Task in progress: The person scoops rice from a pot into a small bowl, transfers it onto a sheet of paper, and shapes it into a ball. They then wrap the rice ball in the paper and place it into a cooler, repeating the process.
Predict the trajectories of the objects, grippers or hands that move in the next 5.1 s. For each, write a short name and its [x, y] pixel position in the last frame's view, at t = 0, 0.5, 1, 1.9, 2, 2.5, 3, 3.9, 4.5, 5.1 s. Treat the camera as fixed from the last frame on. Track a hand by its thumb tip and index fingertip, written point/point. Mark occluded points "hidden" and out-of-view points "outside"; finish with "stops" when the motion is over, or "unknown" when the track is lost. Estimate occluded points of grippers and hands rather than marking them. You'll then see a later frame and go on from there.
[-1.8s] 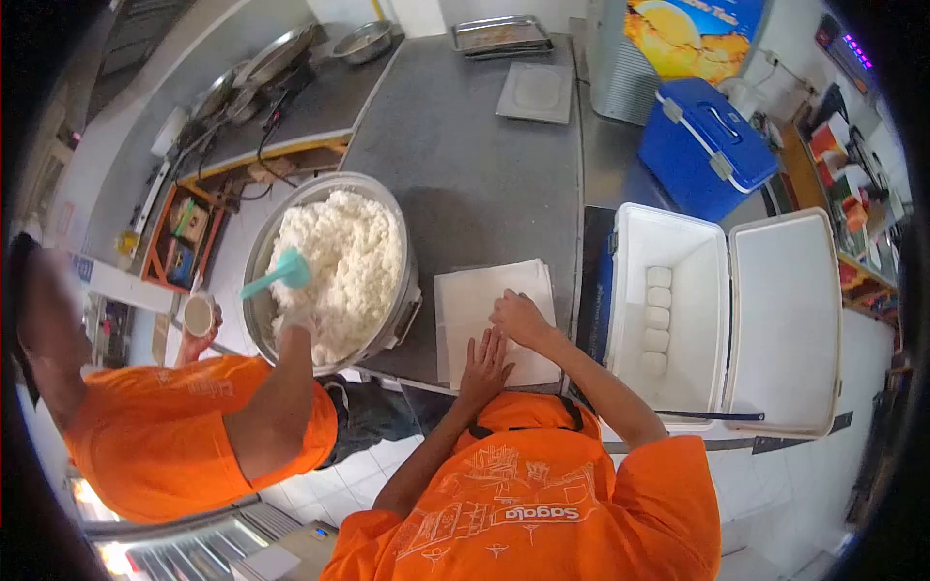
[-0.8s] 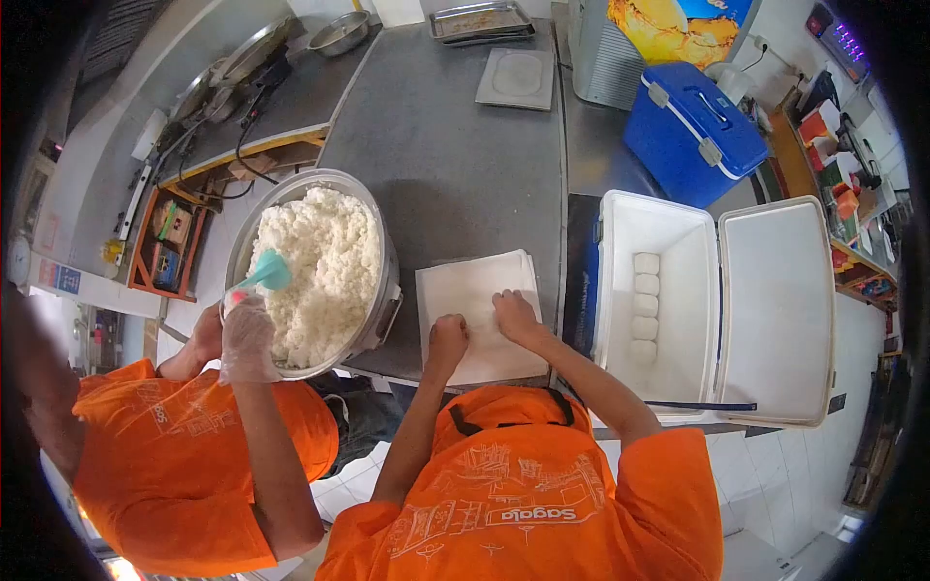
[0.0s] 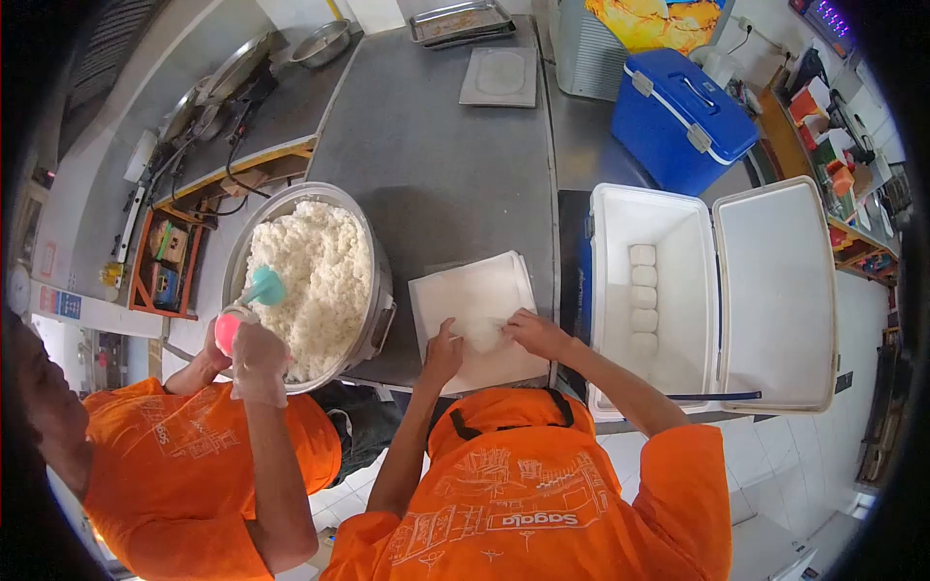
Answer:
paper-wrapped rice ball: [484, 336] [481, 337] [476, 320] [527, 318] [584, 297] [644, 368] stops
paper-wrapped rice ball: hidden hidden hidden hidden hidden hidden hidden [535, 341] [484, 333] [480, 326]
left hand: [461, 340]/[454, 318] [462, 331]/[465, 324] [463, 330]/[458, 300] [509, 325]/[486, 299] [495, 335]/[475, 310] [461, 388]/[466, 367] [455, 384]/[461, 378] [460, 377]/[461, 372] [462, 362]/[458, 347] [494, 371]/[487, 341]
right hand: [512, 338]/[506, 334] [490, 321]/[491, 314] [482, 317]/[478, 307] [530, 327]/[528, 303] [583, 308]/[577, 302] [647, 365]/[635, 372] [641, 372]/[634, 368] [534, 344]/[535, 335] [531, 324]/[538, 325] [491, 287]/[481, 269]

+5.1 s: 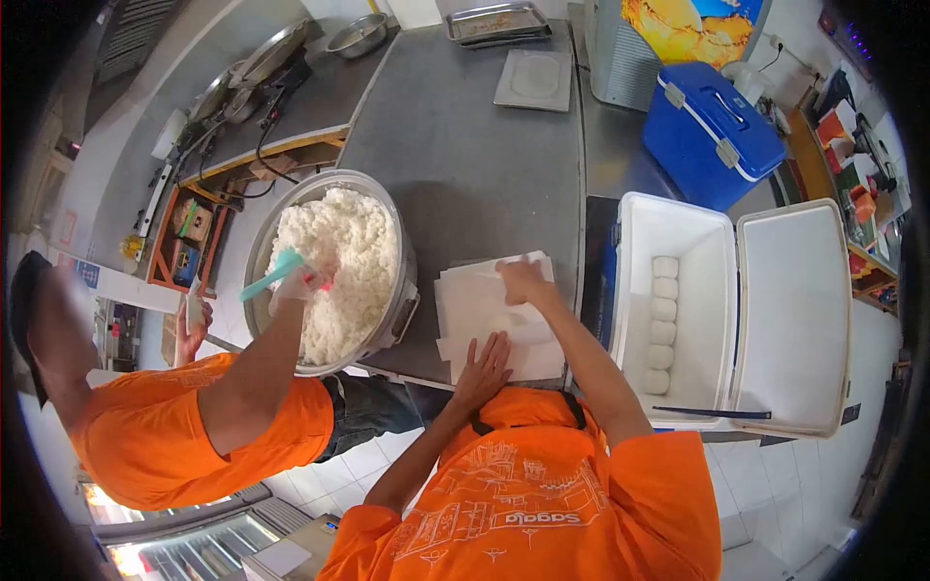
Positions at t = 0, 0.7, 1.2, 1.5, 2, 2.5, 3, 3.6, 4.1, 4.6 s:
paper-wrapped rice ball: [501, 324] [495, 335] [499, 329] [498, 331] [502, 330] [504, 334] [546, 318] [614, 307] [649, 267] [642, 268]
left hand: [510, 370]/[507, 340] [499, 367]/[497, 348] [482, 335]/[471, 316] [480, 346]/[480, 338] [480, 336]/[481, 321] [495, 344]/[498, 325] [503, 328]/[501, 310] [498, 353]/[489, 338] [466, 378]/[472, 365] [470, 379]/[475, 371]
right hand: [515, 286]/[506, 268] [508, 352]/[500, 330] [521, 320]/[520, 308] [525, 337]/[520, 327] [524, 324]/[522, 316] [527, 327]/[522, 320] [524, 334]/[537, 307] [594, 315]/[594, 301] [642, 254]/[641, 267] [642, 266]/[639, 276]

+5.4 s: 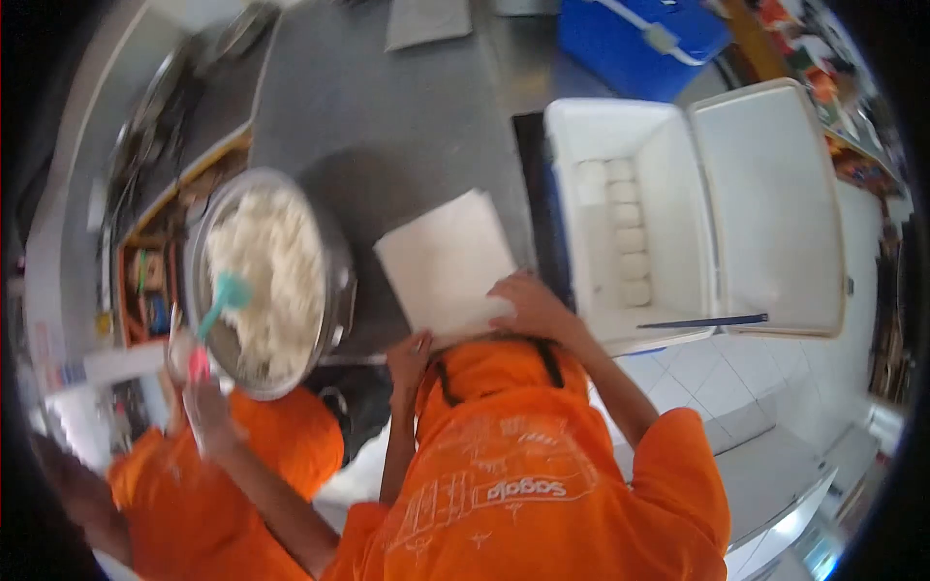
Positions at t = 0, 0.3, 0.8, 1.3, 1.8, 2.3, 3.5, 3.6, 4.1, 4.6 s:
paper-wrapped rice ball: hidden hidden hidden hidden hidden [454, 280] [443, 271] [439, 277] [446, 299] [452, 286]
left hand: [429, 336]/[424, 332] [426, 335]/[424, 330] [445, 337]/[440, 331] [435, 339]/[432, 334] [446, 296]/[470, 281] [416, 309]/[406, 299] [470, 318]/[458, 292] [471, 318]/[459, 293] [464, 320]/[452, 302] [448, 312]/[433, 290]
right hand: [494, 319]/[494, 296] [485, 307]/[487, 304] [486, 305]/[492, 304] [494, 307]/[493, 304] [498, 308]/[496, 305] [494, 262]/[509, 263] [442, 218]/[436, 206] [433, 230]/[427, 224] [461, 299]/[442, 283] [480, 292]/[471, 274]

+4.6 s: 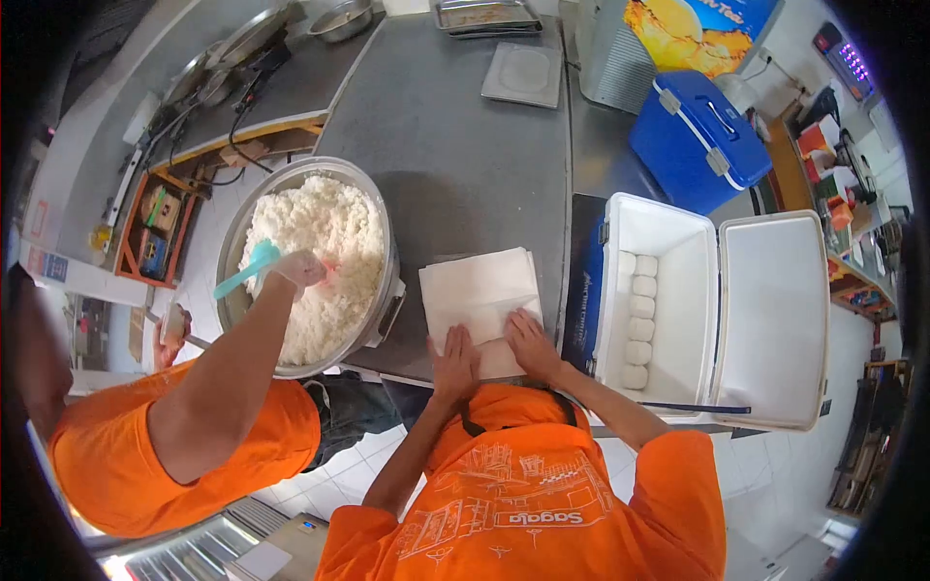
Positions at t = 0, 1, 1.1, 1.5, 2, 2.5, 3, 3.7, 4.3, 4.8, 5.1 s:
paper-wrapped rice ball: [488, 328] [483, 324] [483, 326] [492, 330] [507, 320] [618, 304] [625, 284] stops
left hand: [475, 352]/[467, 328] [465, 329]/[461, 307] [465, 326]/[462, 310] [475, 331]/[477, 312] [487, 325]/[487, 319] [507, 350]/[498, 330] [483, 373]/[493, 350] [472, 372]/[478, 366] [476, 361]/[473, 355] [461, 364]/[463, 354] [456, 365]/[459, 354]
right hand: [511, 341]/[508, 323] [502, 320]/[499, 313] [503, 312]/[500, 305] [507, 321]/[501, 314] [496, 335]/[514, 301] [597, 305]/[611, 295] [623, 272]/[621, 284] [641, 291]/[637, 301] [515, 356]/[516, 345] [526, 357]/[526, 355] [530, 353]/[530, 351]

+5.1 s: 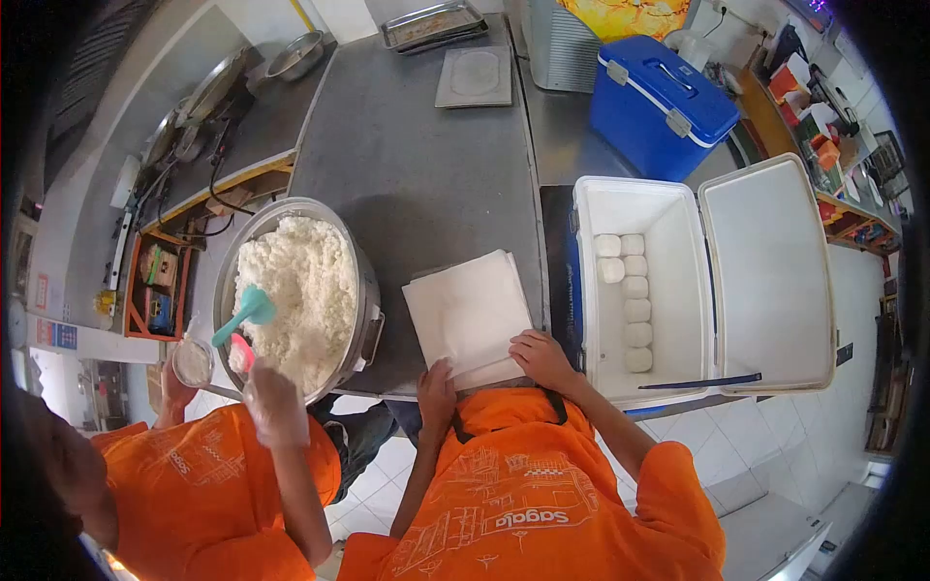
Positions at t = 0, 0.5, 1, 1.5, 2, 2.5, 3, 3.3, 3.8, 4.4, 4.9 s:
left hand: [448, 377]/[449, 366] [452, 381]/[452, 372] [455, 382]/[450, 372] [454, 383]/[446, 361] [454, 383]/[447, 363] [456, 383]/[455, 369] [458, 339]/[456, 322] [430, 342]/[420, 330] [488, 361]/[476, 332] [487, 361]/[476, 335] [473, 353]/[464, 333]
right hand: [516, 355]/[516, 353] [521, 358]/[520, 357] [517, 355]/[518, 355] [518, 354]/[518, 354] [517, 355]/[517, 354] [523, 354]/[521, 354] [517, 338]/[517, 338] [519, 309]/[527, 314] [503, 276]/[506, 254] [477, 331]/[476, 327] [492, 346]/[485, 323]

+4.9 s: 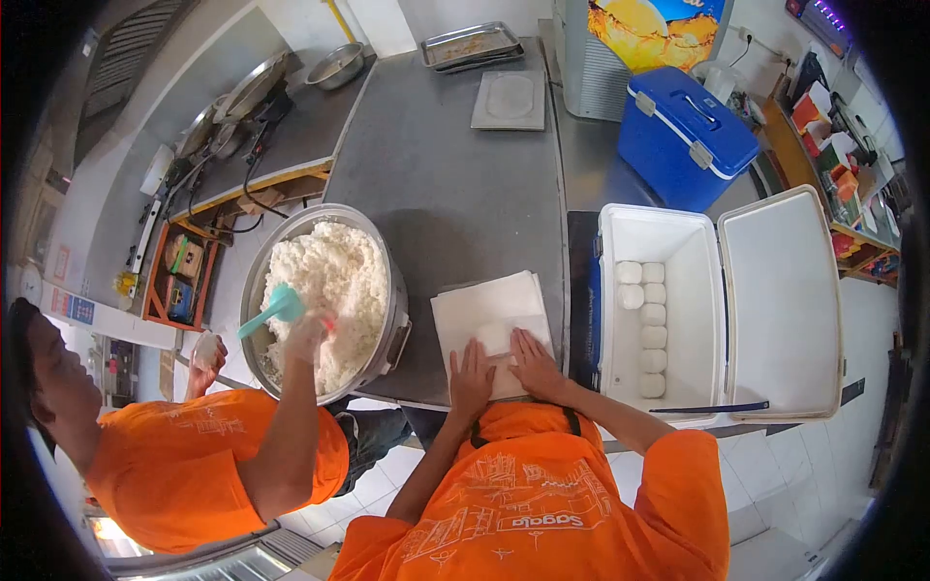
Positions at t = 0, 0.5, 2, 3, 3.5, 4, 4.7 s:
paper-wrapped rice ball: [494, 340] [492, 341] [525, 341] [631, 324] [630, 324] [636, 319] [636, 319]
left hand: [493, 366]/[486, 346] [475, 350]/[473, 344] [501, 346]/[503, 333] [514, 384]/[494, 340] [482, 387]/[491, 372] [484, 383]/[485, 381] [485, 379]/[484, 373]
right hand: [511, 361]/[507, 339] [516, 339]/[513, 332] [514, 349]/[522, 328] [628, 319]/[628, 323] [633, 325]/[629, 328] [635, 304]/[638, 299] [524, 370]/[526, 369]

